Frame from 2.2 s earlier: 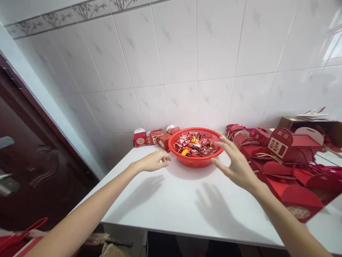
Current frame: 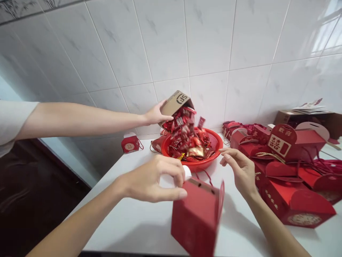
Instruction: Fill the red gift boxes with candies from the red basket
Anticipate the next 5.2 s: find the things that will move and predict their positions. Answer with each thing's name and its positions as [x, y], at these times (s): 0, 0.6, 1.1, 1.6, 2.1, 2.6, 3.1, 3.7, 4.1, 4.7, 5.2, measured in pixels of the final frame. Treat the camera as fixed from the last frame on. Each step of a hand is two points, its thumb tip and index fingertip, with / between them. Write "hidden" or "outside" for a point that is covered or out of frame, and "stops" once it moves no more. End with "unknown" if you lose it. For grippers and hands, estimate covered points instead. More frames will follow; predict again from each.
red gift box with square label and red cord handles: [197, 216] [189, 192] [188, 194] [190, 201] [187, 203] stops
left hand: [186, 189]/[181, 193] [185, 182]/[183, 189] [184, 187]/[174, 195] [178, 211]/[187, 175] [180, 171]/[186, 166] [194, 154]/[198, 152] [191, 144]/[189, 141] [187, 139]/[188, 141] [184, 144]/[189, 138] [189, 149]/[187, 138] [184, 145]/[185, 141]
right hand: [224, 154]/[222, 156] [196, 191]/[189, 189] [204, 193]/[196, 197] [200, 180]/[200, 179] [204, 182]/[213, 188] [202, 150]/[208, 155] [191, 141]/[196, 140] [188, 141]/[192, 142] [193, 139]/[200, 142] [188, 144]/[191, 142] [192, 139]/[197, 140]

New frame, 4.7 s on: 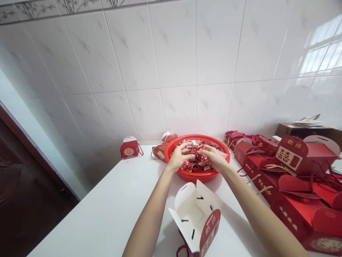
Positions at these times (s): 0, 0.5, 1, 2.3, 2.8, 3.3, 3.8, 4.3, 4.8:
handful of red-wrapped candies: [202, 151] [207, 151] [214, 150] [232, 170] [234, 169] [244, 167] [242, 167] [226, 176] [212, 176]
pink-wrapped candy: [223, 155] [223, 155] [223, 155] [223, 155] [223, 155] [223, 155] [219, 150] [203, 153] [197, 222]
left hand: [198, 157]/[194, 145] [190, 152]/[191, 148] [192, 157]/[195, 153] [210, 149]/[211, 152] [215, 149]/[218, 146] [199, 145]/[205, 138] [218, 158]/[221, 154] [212, 152]/[205, 155] [189, 197]/[183, 203]
right hand: [197, 151]/[198, 149] [201, 146]/[205, 147] [210, 140]/[212, 142] [230, 160]/[230, 160] [231, 160]/[231, 158] [242, 158]/[242, 156] [238, 158]/[240, 156] [221, 170]/[220, 165] [207, 168]/[203, 165]

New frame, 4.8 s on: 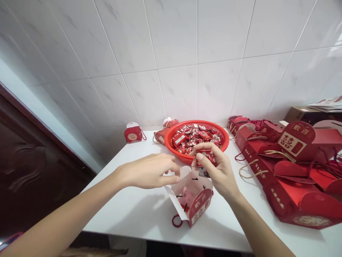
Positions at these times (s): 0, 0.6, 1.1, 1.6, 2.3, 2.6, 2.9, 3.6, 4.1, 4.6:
red gift box with square label and red cord handles: [192, 198] [192, 199] [193, 197] [192, 196] [195, 197] [195, 197] [196, 193] [202, 205] [256, 180] [289, 159]
handful of red-wrapped candies: [204, 161] [198, 163] [194, 192] hidden hidden hidden hidden hidden hidden hidden
left hand: [181, 178]/[176, 183] [178, 199]/[175, 191] [179, 193]/[180, 184] [184, 187]/[180, 187] [192, 183]/[187, 190] [194, 196]/[187, 192] [194, 191]/[189, 182] [210, 188]/[213, 178] [194, 180]/[198, 178] [186, 176]/[188, 174]
right hand: [198, 154]/[195, 151] [187, 160]/[183, 162] [207, 169]/[205, 168] [204, 209]/[211, 210] [199, 188]/[201, 176] [199, 188]/[198, 173] [215, 176]/[215, 172] [200, 182]/[198, 181] [284, 150]/[281, 146] [298, 126]/[295, 129]

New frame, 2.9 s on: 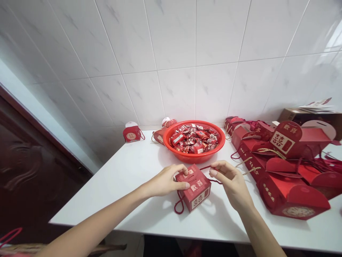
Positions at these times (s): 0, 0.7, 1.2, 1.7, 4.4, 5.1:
red gift box with square label and red cord handles: [193, 188] [198, 197] [247, 172] [279, 155] [281, 150] [281, 150]
red gift box with round gold emblem: [131, 133] [131, 133] [131, 133] [131, 133] [141, 136] [195, 182]
left hand: [191, 185]/[187, 178] [206, 179]/[209, 171] [191, 173]/[195, 172] [184, 170]/[186, 169] [138, 129]/[138, 129] [184, 167]/[183, 174]
right hand: [211, 170]/[211, 168] [197, 176]/[195, 175] [271, 144]/[268, 141] [286, 124]/[284, 128] unknown

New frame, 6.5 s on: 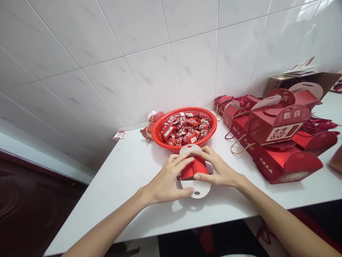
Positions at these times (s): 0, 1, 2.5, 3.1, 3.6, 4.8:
left hand: [193, 190]/[195, 160] [195, 200]/[204, 159] [177, 184]/[176, 153] [175, 142]/[174, 141] [174, 135]/[174, 132] [175, 128]/[174, 120]
right hand: [193, 178]/[188, 154] [196, 165]/[206, 164] [200, 185]/[198, 165] [199, 154]/[196, 153] [201, 145]/[200, 147] [179, 127]/[184, 125]

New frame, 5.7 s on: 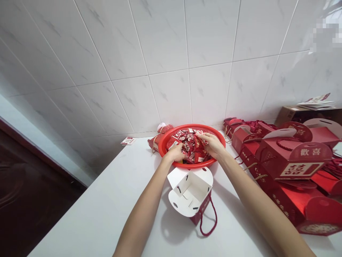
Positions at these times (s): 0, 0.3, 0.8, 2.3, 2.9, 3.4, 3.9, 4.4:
handful of red and white wrapped candies: [203, 139] [203, 139] [202, 140] [200, 142] [210, 138] stops
left hand: [187, 158]/[185, 148] [186, 159]/[186, 148] [190, 150]/[185, 151] [190, 144]/[190, 138] [181, 155]/[184, 154] [184, 155]/[186, 149] [180, 152]/[182, 149] [186, 157]/[186, 152]
right hand: [195, 135]/[198, 136] [195, 135]/[197, 136] [195, 135]/[197, 136] [193, 139]/[199, 139] [204, 129]/[208, 131] stops

